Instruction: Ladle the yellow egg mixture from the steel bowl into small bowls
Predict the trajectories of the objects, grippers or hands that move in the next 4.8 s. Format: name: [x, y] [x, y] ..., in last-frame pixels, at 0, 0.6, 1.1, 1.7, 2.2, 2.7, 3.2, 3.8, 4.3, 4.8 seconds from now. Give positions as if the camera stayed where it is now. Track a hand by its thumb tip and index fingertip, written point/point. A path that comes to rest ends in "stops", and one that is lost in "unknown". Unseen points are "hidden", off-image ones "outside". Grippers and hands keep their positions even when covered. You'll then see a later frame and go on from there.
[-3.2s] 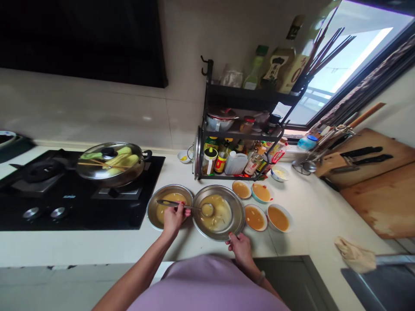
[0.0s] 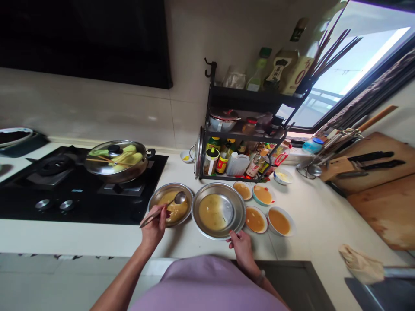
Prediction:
long-handled steel ladle: [165, 208] [194, 207] [187, 205] [157, 205] [178, 208] [191, 208] [184, 207] [154, 205] [174, 209] [189, 209]
left hand: [166, 210]/[168, 206] [191, 202]/[194, 204] [182, 200]/[184, 202] [155, 204]/[157, 204] [178, 209]/[180, 207] [188, 204]/[190, 206] [180, 202]/[181, 204] [153, 203]/[155, 204] [174, 211]/[176, 207] [186, 204]/[188, 207]

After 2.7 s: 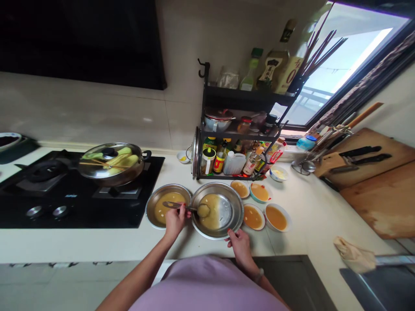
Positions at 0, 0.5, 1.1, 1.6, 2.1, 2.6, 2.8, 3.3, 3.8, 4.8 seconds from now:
long-handled steel ladle: [189, 208] [182, 208] [152, 207] [171, 210] [187, 209] [175, 206] [163, 206] [163, 212] [194, 208] [171, 207]
left hand: [186, 204]/[188, 207] [177, 203]/[179, 205] [151, 206]/[153, 206] [171, 212]/[174, 208] [184, 205]/[186, 208] [171, 202]/[173, 204] [160, 202]/[161, 203] [164, 215]/[166, 211] [195, 209]/[197, 209] [167, 203]/[169, 204]

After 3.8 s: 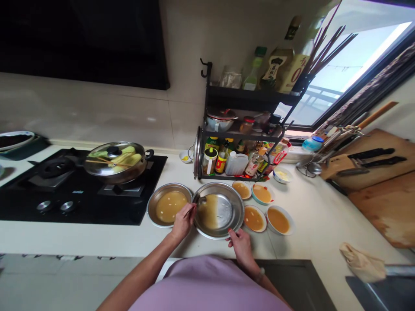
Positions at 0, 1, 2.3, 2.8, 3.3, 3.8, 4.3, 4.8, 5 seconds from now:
long-handled steel ladle: [194, 207] [171, 206] [193, 210] [183, 209] [158, 206] [163, 210] [193, 211] [183, 209] [177, 206]
left hand: [195, 208]/[197, 208] [168, 202]/[170, 203] [190, 208]/[193, 211] [178, 203]/[179, 205] [155, 203]/[157, 204] [165, 212]/[167, 208] [190, 209]/[193, 210] [178, 203]/[180, 205] [172, 202]/[174, 204]

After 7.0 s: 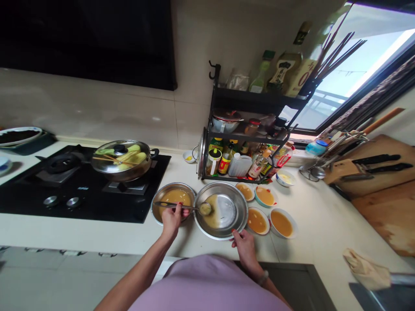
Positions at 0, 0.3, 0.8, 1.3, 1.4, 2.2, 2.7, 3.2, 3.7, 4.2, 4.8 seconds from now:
long-handled steel ladle: [185, 207] [173, 204] [163, 207] [196, 206] [198, 207] [176, 204] [160, 207] [180, 205] [193, 208] [183, 204] [162, 206]
left hand: [181, 202]/[183, 204] [168, 200]/[170, 201] [164, 208]/[166, 205] [196, 209]/[199, 209] [196, 207]/[199, 208] [172, 199]/[173, 201] [162, 207]/[164, 205] [178, 205]/[181, 203] [190, 204]/[193, 206] [179, 199]/[180, 201] [162, 206]/[164, 204]

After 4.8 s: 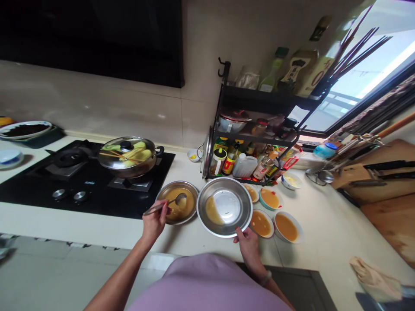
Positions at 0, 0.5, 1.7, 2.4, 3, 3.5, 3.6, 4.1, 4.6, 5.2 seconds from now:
long-handled steel ladle: [167, 204] [191, 205] [177, 202] [171, 204] [200, 205] [190, 204] [186, 202] [167, 202] [188, 207] [195, 207]
left hand: [167, 205]/[169, 202] [189, 207]/[192, 205] [173, 197]/[174, 198] [171, 205]/[173, 202] [198, 204]/[200, 205] [184, 198]/[186, 200] [181, 198]/[183, 200] [166, 201]/[168, 201] [187, 211]/[191, 208] [191, 202]/[194, 204]

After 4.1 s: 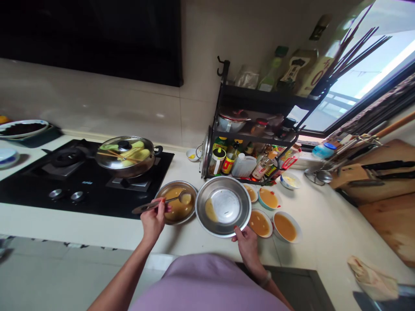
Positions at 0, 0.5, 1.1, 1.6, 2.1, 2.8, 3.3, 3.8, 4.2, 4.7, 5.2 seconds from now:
long-handled steel ladle: [165, 202] [186, 208] [193, 207] [180, 204] [161, 204] [193, 209] [198, 210] [184, 203] [162, 203] [161, 206] [178, 214]
left hand: [164, 201]/[167, 201] [185, 211]/[189, 208] [190, 202]/[192, 204] [175, 200]/[177, 201] [158, 204]/[161, 204] [190, 213]/[195, 211] [196, 204]/[197, 207] [179, 199]/[180, 200] [158, 200]/[160, 201] [160, 206]/[162, 204] [178, 213]/[183, 216]
right hand: [234, 224]/[236, 234] [234, 223]/[235, 232] [235, 224]/[235, 233] [235, 224]/[235, 234] [235, 224]/[235, 232] [236, 225]/[235, 234] [238, 227]/[238, 235] [239, 226]/[239, 234] [238, 228]/[237, 233] [233, 228]/[235, 237] [208, 235]/[209, 230]

